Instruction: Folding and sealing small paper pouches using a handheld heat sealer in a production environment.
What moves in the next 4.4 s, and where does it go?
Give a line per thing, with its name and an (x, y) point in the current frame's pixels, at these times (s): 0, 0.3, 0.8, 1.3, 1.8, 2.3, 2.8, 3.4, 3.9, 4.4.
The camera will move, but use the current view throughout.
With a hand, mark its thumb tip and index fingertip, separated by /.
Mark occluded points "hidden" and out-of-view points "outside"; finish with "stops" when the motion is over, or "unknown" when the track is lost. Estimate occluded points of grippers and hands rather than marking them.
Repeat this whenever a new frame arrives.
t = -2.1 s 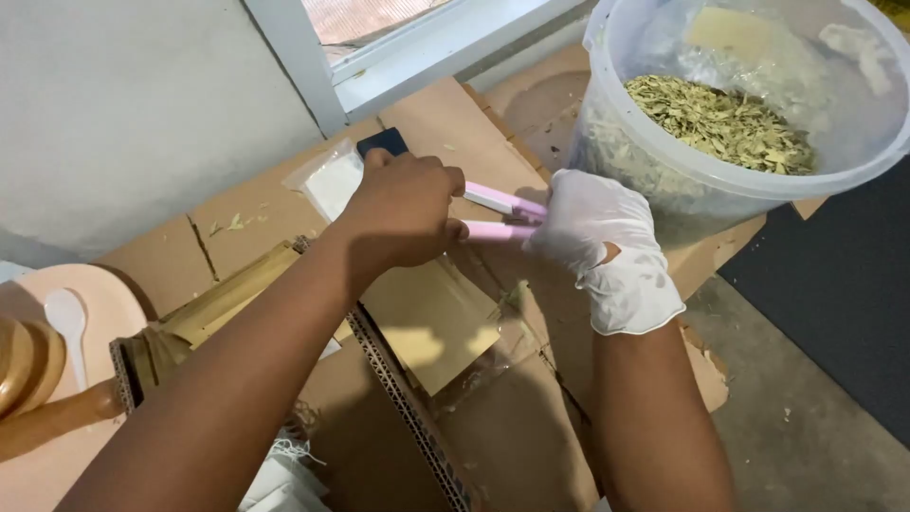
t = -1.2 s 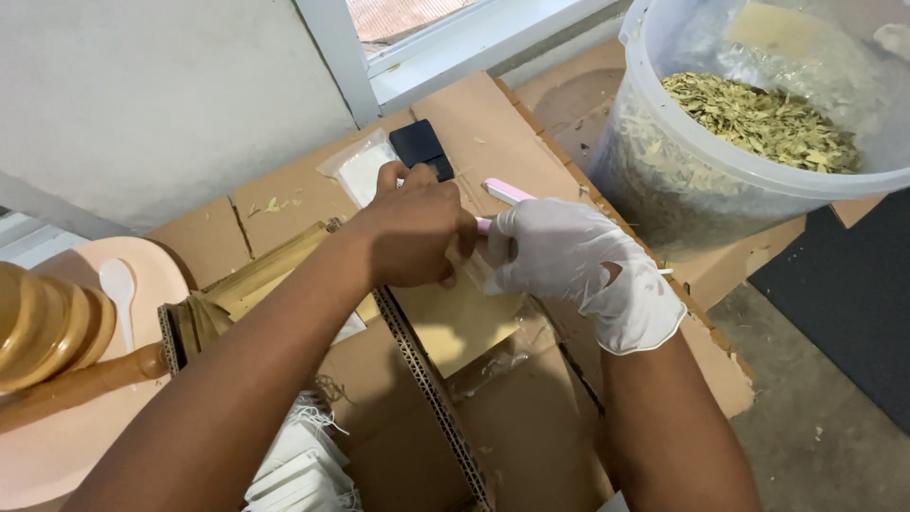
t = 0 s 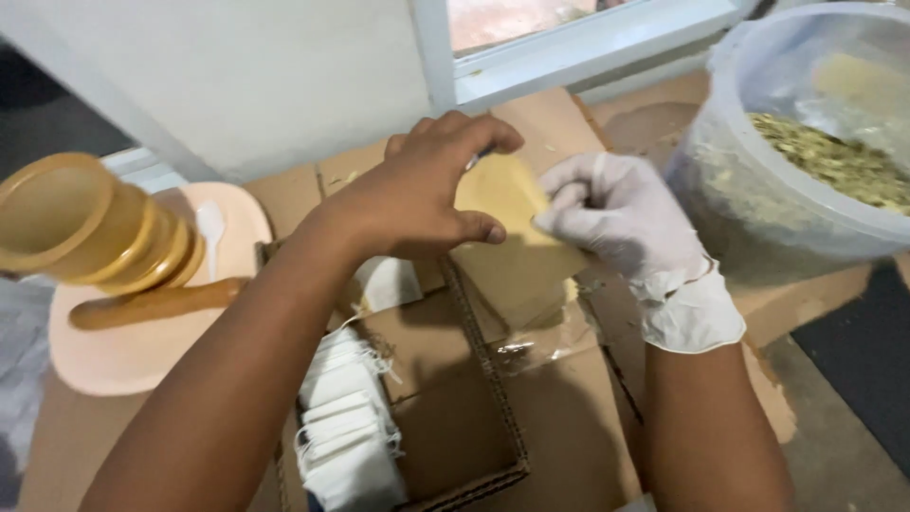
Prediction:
kraft paper pouch: (515, 235) (435, 197) (361, 254) (329, 225) (383, 251) (382, 280) (368, 270) (367, 278) (371, 291) (374, 294)
left hand: (504, 238)/(511, 146) (386, 244)/(327, 143) (342, 250)/(314, 214) (301, 237)/(285, 217) (345, 275)/(308, 196) (351, 269)/(352, 265) (361, 282)/(343, 235) (358, 270)/(346, 245) (355, 265)/(347, 249) (344, 261)/(345, 264)
right hand: (543, 234)/(537, 198) (475, 210)/(485, 196) (399, 257)/(416, 178) (372, 245)/(387, 181) (428, 202)/(422, 193) (395, 259)/(386, 186) (391, 257)/(391, 195) (396, 262)/(372, 241) (383, 265)/(366, 251) (383, 267)/(368, 241)

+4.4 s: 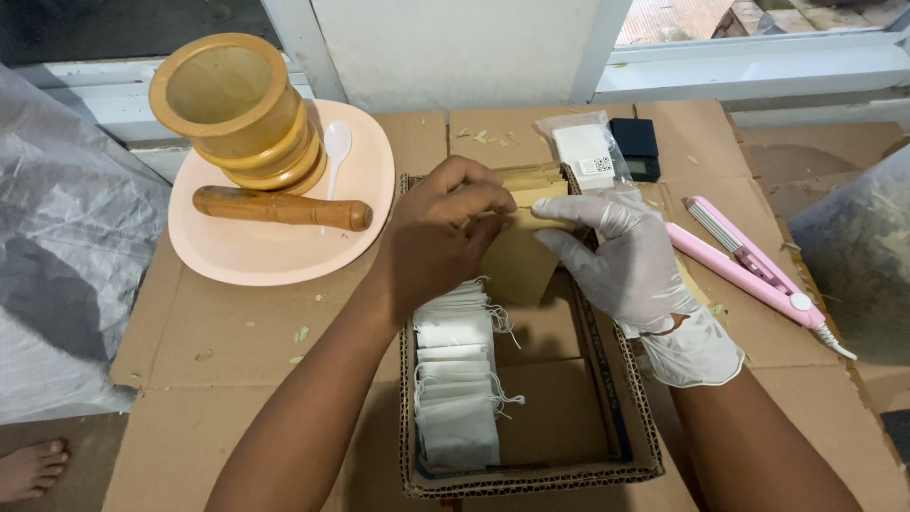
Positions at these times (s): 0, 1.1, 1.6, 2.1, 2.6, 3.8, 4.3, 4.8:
kraft paper pouch: (520, 253) (524, 258) (522, 261) (521, 260) (520, 264) (500, 224) (506, 218) (512, 228)
open cardboard box: (523, 340) (523, 340) (523, 340) (524, 334) (522, 335) (512, 308) stops
left hand: (505, 212)/(508, 215) (511, 222)/(516, 220) (504, 222)/(508, 224) (513, 222)/(510, 220) (506, 223)/(502, 220) (498, 189)/(493, 183) (500, 190)/(491, 178) (498, 197)/(496, 183)
right hand: (534, 229)/(531, 198) (535, 234)/(538, 215) (535, 232)/(539, 213) (536, 224)/(535, 213) (538, 223)/(543, 215) (532, 194)/(527, 173) (536, 189)/(532, 171) (530, 201)/(528, 178)

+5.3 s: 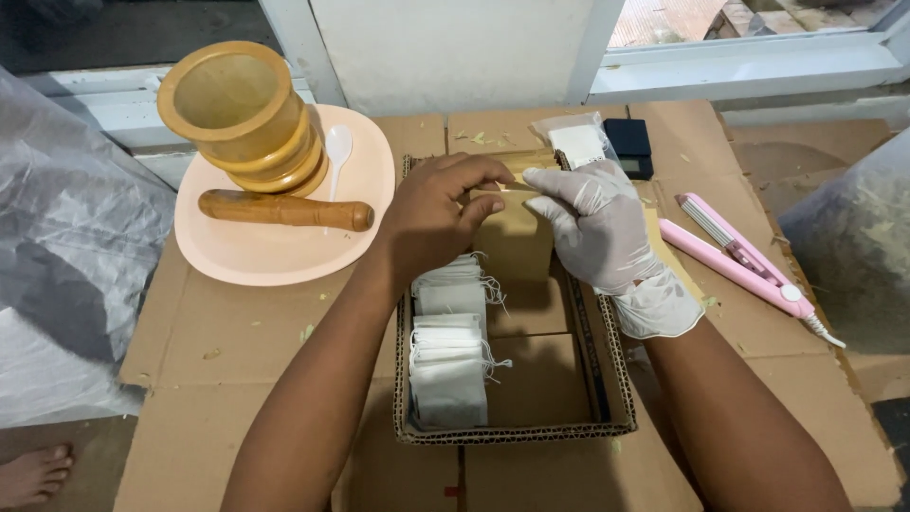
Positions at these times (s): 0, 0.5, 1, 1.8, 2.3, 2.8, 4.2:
left hand: (505, 200)/(508, 182) (503, 204)/(495, 187) (507, 202)/(502, 195) (505, 204)/(498, 197) (504, 214)/(500, 178) (504, 214)/(494, 179) (514, 229)/(489, 192)
right hand: (532, 198)/(526, 176) (523, 207)/(523, 174) (523, 207)/(523, 181) (520, 207)/(522, 181) (522, 205)/(520, 176) (526, 204)/(515, 183) (526, 215)/(544, 213)

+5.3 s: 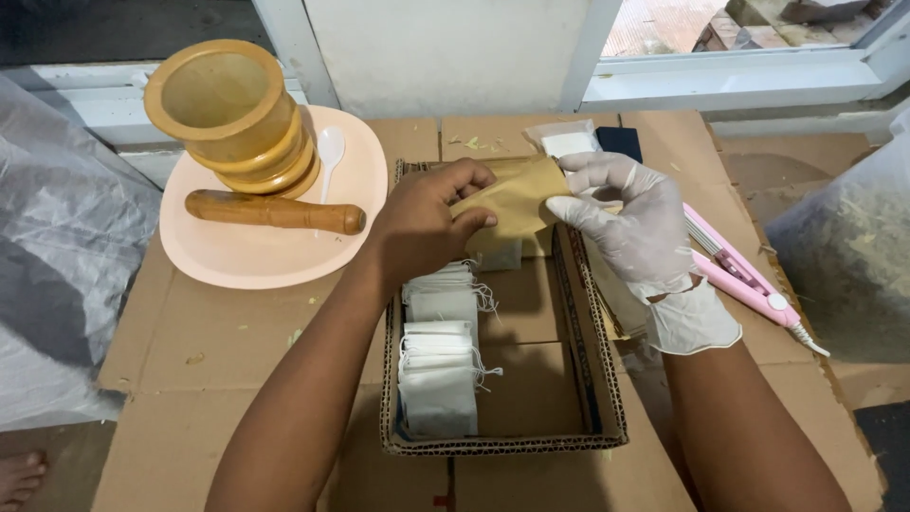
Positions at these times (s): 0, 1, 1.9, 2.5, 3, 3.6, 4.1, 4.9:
kraft paper pouch: (512, 201) (514, 203) (529, 195) (529, 199) (528, 200) (533, 213) (529, 216) (517, 212)
left hand: (491, 216)/(494, 190) (493, 215)/(493, 192) (493, 243)/(516, 162) (491, 245)/(518, 167) (500, 253)/(522, 143) (539, 278)/(520, 133) (549, 273)/(526, 158) (530, 256)/(515, 158)
right hand: (548, 202)/(566, 186) (527, 210)/(533, 203) (555, 179)/(551, 184) (551, 188)/(553, 189) (557, 196)/(559, 202) (556, 218)/(543, 211) (544, 247)/(526, 209) (535, 222)/(535, 237)

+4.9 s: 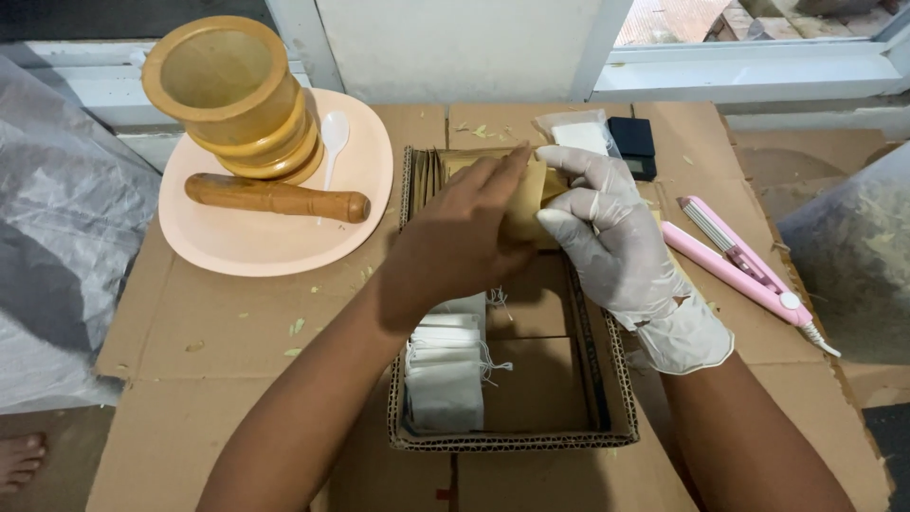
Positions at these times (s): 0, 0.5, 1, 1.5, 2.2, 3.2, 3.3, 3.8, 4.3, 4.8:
kraft paper pouch: (528, 203) (523, 205) (517, 208) (515, 207) (497, 192) (492, 189) (495, 188) (516, 210) (513, 208) (516, 217)
white filled tea bag: hidden hidden hidden hidden (520, 231) (534, 172) (547, 158) (581, 164) (581, 151) (576, 165)
left hand: (539, 250)/(527, 148) (548, 247)/(532, 177) (541, 244)/(524, 199) (544, 256)/(514, 180) (530, 224)/(486, 172) (528, 230)/(484, 173) (527, 230)/(484, 171) (557, 255)/(507, 178) (549, 253)/(501, 189) (542, 266)/(505, 193)
right hand: (546, 215)/(545, 230) (541, 219)/(538, 199) (529, 218)/(536, 178) (531, 216)/(532, 181) (555, 212)/(559, 197) (558, 180)/(563, 176) (572, 174)/(589, 144) (564, 183)/(599, 151) (588, 173)/(617, 147) (581, 178)/(609, 156)

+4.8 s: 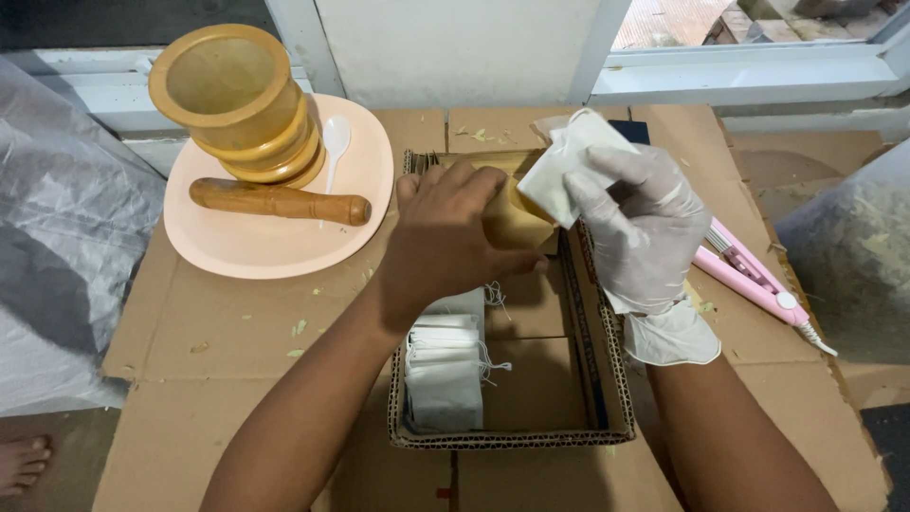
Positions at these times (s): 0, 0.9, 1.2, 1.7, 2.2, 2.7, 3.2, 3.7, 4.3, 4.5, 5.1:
white filled tea bag: (572, 166) (547, 156) (546, 159) (546, 161) (549, 162) (541, 165) (527, 181) (523, 188) (517, 192) (509, 183) (508, 185)
right hand: (578, 179)/(604, 158) (539, 200)/(575, 142) (537, 203)/(569, 155) (529, 199)/(564, 156) (546, 193)/(563, 165) (546, 201)/(556, 179) (543, 198)/(550, 176) (525, 209)/(537, 179) (516, 224)/(525, 190) (514, 227)/(522, 197) (509, 237)/(520, 206)

